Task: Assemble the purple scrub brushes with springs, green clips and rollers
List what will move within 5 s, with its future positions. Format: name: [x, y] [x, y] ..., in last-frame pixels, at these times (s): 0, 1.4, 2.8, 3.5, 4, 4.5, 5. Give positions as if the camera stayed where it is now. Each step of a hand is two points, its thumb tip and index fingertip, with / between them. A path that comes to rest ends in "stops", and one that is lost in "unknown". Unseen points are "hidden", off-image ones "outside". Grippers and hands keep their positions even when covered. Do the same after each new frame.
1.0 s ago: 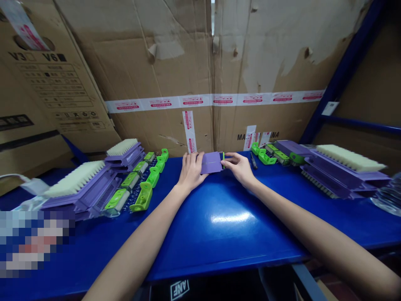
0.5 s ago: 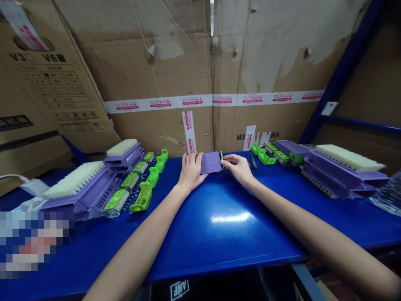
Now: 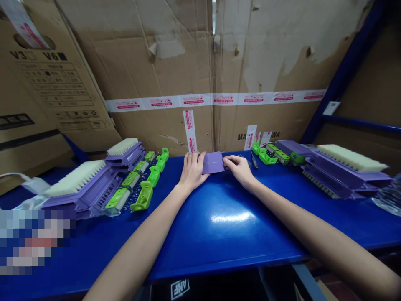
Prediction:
small roller in green holder: [226, 162] [235, 158] [223, 163] [227, 159] [226, 161] [224, 160] [225, 158]
right hand: [223, 159]/[221, 163] [237, 154]/[235, 154] [222, 163]/[219, 159] [226, 156]/[227, 152] [224, 158]/[225, 154] [221, 164]/[222, 152] [222, 163]/[222, 148]

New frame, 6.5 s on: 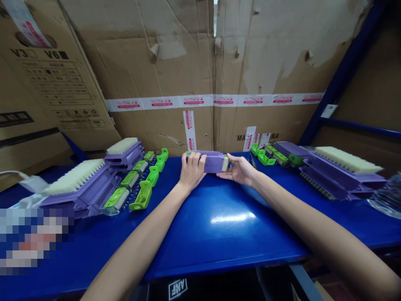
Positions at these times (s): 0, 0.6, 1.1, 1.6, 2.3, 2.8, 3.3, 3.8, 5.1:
small roller in green holder: [225, 164] [224, 164] [219, 158] [216, 156] [222, 160] [223, 162] [223, 165] [224, 167] [228, 169]
clear plastic roller cover: hidden hidden hidden [236, 162] [227, 165] [228, 163] [227, 164] [226, 166] [229, 170]
left hand: [206, 167]/[205, 156] [205, 167]/[204, 155] [202, 167]/[201, 152] [200, 165]/[197, 151] [204, 168]/[203, 153] [204, 169]/[204, 154] [204, 170]/[206, 155] [205, 172]/[207, 157] [208, 176]/[210, 157]
right hand: [226, 155]/[220, 160] [224, 154]/[218, 162] [227, 151]/[224, 150] [235, 166]/[238, 151] [223, 166]/[225, 147] [224, 162]/[228, 146] [224, 162]/[227, 146] [223, 165]/[225, 148] [220, 167]/[220, 153]

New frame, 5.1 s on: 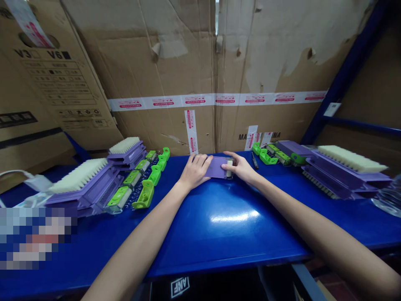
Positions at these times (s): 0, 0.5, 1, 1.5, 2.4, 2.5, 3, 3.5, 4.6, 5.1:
purple scrub brush with white bristles: [213, 167] [214, 167] [214, 167] [213, 167] [212, 158] [213, 159] [248, 128] [295, 121] hidden hidden
small roller in green holder: [229, 168] [230, 167] [229, 167] [230, 167] [206, 140] [209, 141] [243, 110] hidden hidden hidden
clear plastic roller cover: [231, 169] [231, 169] [230, 169] [231, 169] [206, 137] [209, 139] [241, 109] hidden hidden hidden
left hand: [210, 175]/[212, 157] [210, 174]/[212, 156] [210, 175]/[212, 156] [210, 174]/[212, 156] [203, 155]/[205, 148] [205, 155]/[206, 146] [201, 156]/[202, 154] stops
right hand: [221, 166]/[222, 152] [221, 165]/[222, 153] [221, 165]/[222, 153] [222, 165]/[223, 153] [211, 167]/[220, 147] [211, 167]/[220, 146] [243, 136]/[264, 110] [282, 120]/[308, 104] unknown

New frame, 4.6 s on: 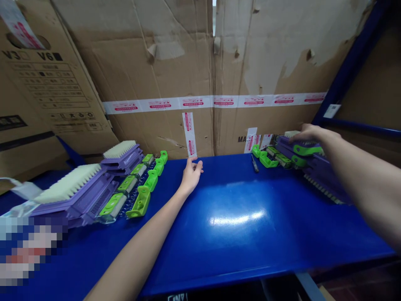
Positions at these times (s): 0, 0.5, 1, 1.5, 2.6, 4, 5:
small dark screwdriver: [255, 164] [255, 164] [255, 164] [255, 164] [253, 166] [250, 167] [247, 163]

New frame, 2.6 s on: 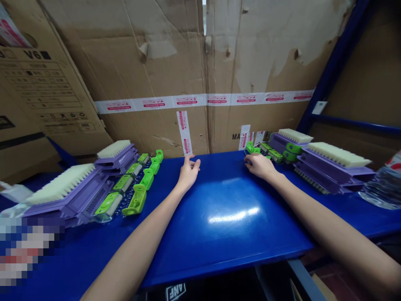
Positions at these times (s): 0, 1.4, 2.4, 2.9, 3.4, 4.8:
small dark screwdriver: [247, 162] [244, 163] [241, 160] [240, 160] stops
purple scrub brush with white bristles: [335, 163] [335, 163] [335, 163] [335, 163] [335, 163] [318, 141]
left hand: [199, 160]/[196, 157] [199, 160]/[196, 157] [199, 160]/[196, 157] [199, 161]/[196, 157] [208, 168]/[207, 163] [211, 175]/[210, 169]
right hand: [247, 164]/[245, 162] [242, 168]/[240, 162] [243, 167]/[240, 158] [250, 161]/[242, 155] [255, 147]/[253, 140] [296, 138]/[310, 123]

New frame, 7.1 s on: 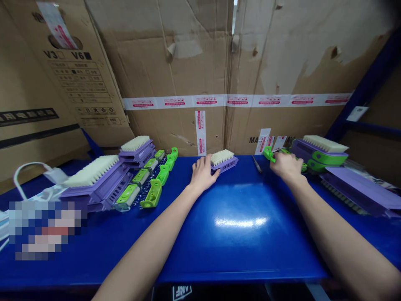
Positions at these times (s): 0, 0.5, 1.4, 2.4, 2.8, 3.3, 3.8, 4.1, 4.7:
purple scrub brush with white bristles: [222, 161] [224, 163] [213, 163] [214, 164] [215, 166] [218, 167] [216, 168] [217, 166] [220, 165]
green plastic clip: [278, 157] [272, 162] [236, 169] [238, 167] [243, 165] [240, 165] stops
left hand: [219, 170]/[212, 156] [236, 182]/[236, 168] [223, 166]/[208, 159] [220, 169]/[212, 156] [221, 173]/[211, 158] [226, 177]/[215, 159] [225, 177]/[212, 163] [225, 175]/[212, 161] [229, 176]/[215, 160]
right hand: [273, 163]/[274, 160] [275, 166]/[271, 161] [241, 174]/[231, 167] [232, 154]/[236, 162] [237, 156]/[239, 161] [232, 160]/[232, 161] [233, 159]/[231, 159] [233, 159]/[230, 160] [236, 157]/[232, 157]

